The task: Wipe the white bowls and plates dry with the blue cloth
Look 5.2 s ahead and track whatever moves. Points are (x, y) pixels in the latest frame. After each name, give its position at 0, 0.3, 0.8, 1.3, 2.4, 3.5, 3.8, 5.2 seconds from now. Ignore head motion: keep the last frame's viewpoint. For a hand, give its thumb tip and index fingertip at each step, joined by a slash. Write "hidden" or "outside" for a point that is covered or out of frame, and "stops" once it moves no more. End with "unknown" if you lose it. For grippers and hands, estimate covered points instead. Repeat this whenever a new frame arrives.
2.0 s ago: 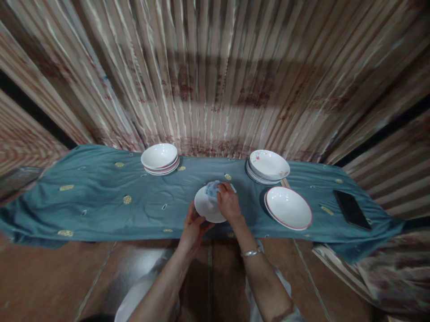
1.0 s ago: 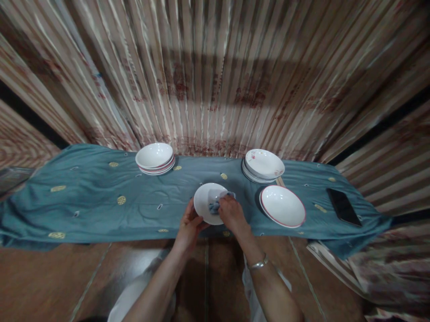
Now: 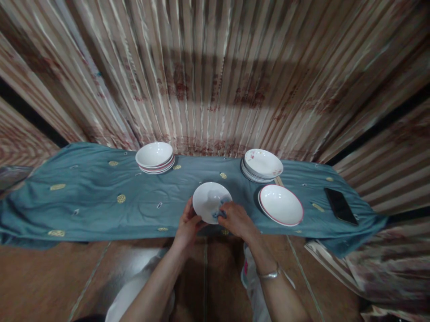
white ceramic bowl: (212, 202) (210, 201) (216, 195) (259, 191) (281, 200) (283, 203) stops
light blue cloth: (219, 214) (233, 200) (252, 228) (299, 229) (314, 228) (217, 217) (177, 179) (211, 205)
white bowl with red flowers: (154, 155) (154, 155) (154, 155) (154, 155) (154, 155) (154, 155) (154, 155) (193, 185)
left hand: (204, 216)/(196, 196) (203, 213)/(193, 198) (210, 211)/(199, 194) (256, 206)/(240, 187) (266, 211)/(261, 196) (200, 199)/(192, 186) (178, 194)/(165, 185) (182, 191)/(183, 188)
right hand: (220, 216)/(219, 217) (233, 203)/(231, 202) (248, 212)/(239, 193) (299, 209)/(284, 193) (313, 212)/(304, 202) (208, 199)/(202, 200) (172, 165)/(176, 161) (208, 190)/(205, 190)

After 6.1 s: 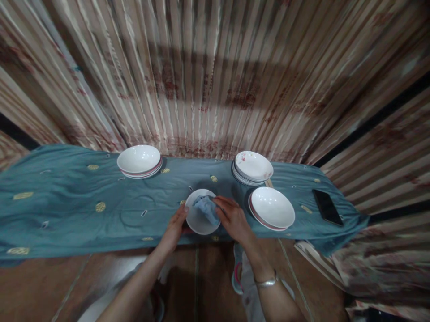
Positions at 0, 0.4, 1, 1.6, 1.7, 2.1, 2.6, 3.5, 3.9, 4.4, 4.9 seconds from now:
light blue cloth: (207, 208) (203, 206) (190, 204) (213, 197) (213, 201) (196, 218) (207, 199) (194, 218) (200, 196) (209, 201) (191, 200)
right hand: (216, 208)/(209, 201) (210, 217)/(200, 214) (196, 216)/(185, 203) (213, 210)/(206, 204) (213, 213)/(207, 208) (203, 221)/(190, 219) (204, 215)/(197, 201) (199, 215)/(188, 209) (203, 208)/(200, 192) (217, 206)/(213, 194) (198, 209)/(190, 202)

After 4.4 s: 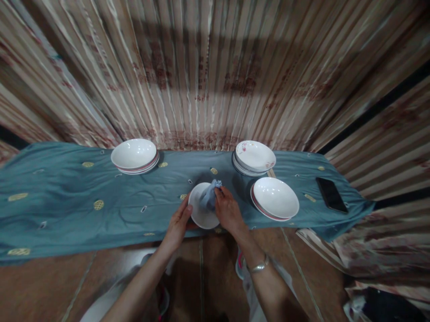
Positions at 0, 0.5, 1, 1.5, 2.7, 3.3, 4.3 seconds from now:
light blue cloth: (210, 195) (189, 195) (194, 223) (219, 191) (213, 196) (201, 197) (216, 197)
right hand: (218, 199)/(213, 188) (197, 204)/(189, 197) (199, 220)/(199, 230) (213, 204)/(209, 207) (208, 207)/(208, 211) (197, 207)/(191, 204) (216, 204)/(215, 206)

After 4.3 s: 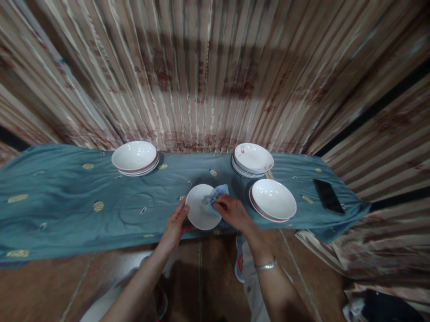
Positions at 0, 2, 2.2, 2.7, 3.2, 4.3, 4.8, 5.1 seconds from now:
light blue cloth: (215, 199) hidden (213, 200) (211, 198) (206, 212) (205, 205) (197, 220) (196, 219)

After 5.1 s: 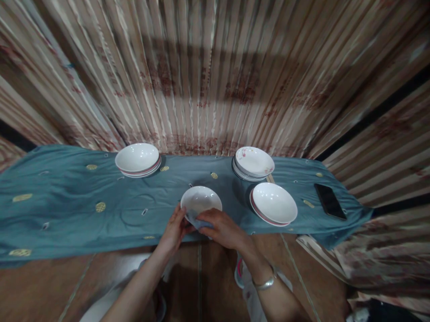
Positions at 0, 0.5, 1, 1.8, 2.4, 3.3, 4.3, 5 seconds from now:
light blue cloth: (198, 222) (205, 212) (214, 187) (203, 192) (213, 192) (206, 190) (193, 192) (209, 206)
white bowl with red flowers: (201, 206) (203, 200) (198, 201) (193, 207) (198, 204) (195, 202) (185, 209) (194, 207)
left hand: (187, 206)/(188, 201) (195, 213)/(195, 195) (197, 209)/(195, 196) (193, 204)/(193, 200) (185, 201)/(190, 202) (184, 200)/(192, 198) (180, 205)/(181, 204) (178, 206)/(180, 206)
right hand: (200, 228)/(194, 224) (205, 215)/(202, 218) (220, 193)/(216, 188) (191, 213)/(188, 194) (216, 192)/(216, 182) (206, 197)/(205, 182) (189, 214)/(182, 198) (213, 194)/(209, 186)

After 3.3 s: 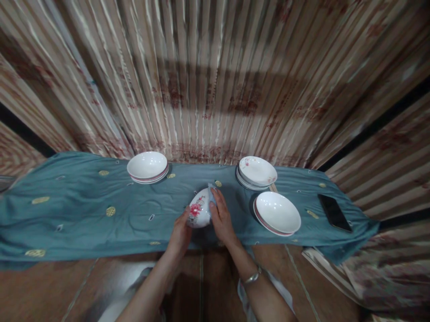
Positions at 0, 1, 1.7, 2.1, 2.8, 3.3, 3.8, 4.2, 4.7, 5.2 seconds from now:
light blue cloth: (212, 197) (200, 199) (214, 213) (217, 205) (209, 204) (210, 201) (202, 197) (206, 204) (216, 215) (208, 197)
white bowl with red flowers: (201, 208) (192, 214) (200, 213) (204, 212) (197, 212) (195, 212) (192, 214) (194, 211) (202, 209) (197, 213)
left hand: (191, 205)/(199, 205) (188, 210)/(189, 210) (186, 211)/(187, 212) (196, 214)/(197, 207) (191, 211)/(192, 211) (189, 211)/(190, 210) (190, 212)/(191, 209) (188, 211)/(190, 209) (195, 212)/(196, 209) (196, 216)/(194, 205)
right hand: (212, 204)/(211, 189) (196, 220)/(189, 204) (218, 201)/(214, 193) (220, 199)/(218, 187) (211, 206)/(209, 190) (212, 204)/(211, 192) (197, 218)/(193, 200) (209, 209)/(208, 194) (219, 200)/(216, 191) (209, 207)/(206, 192)

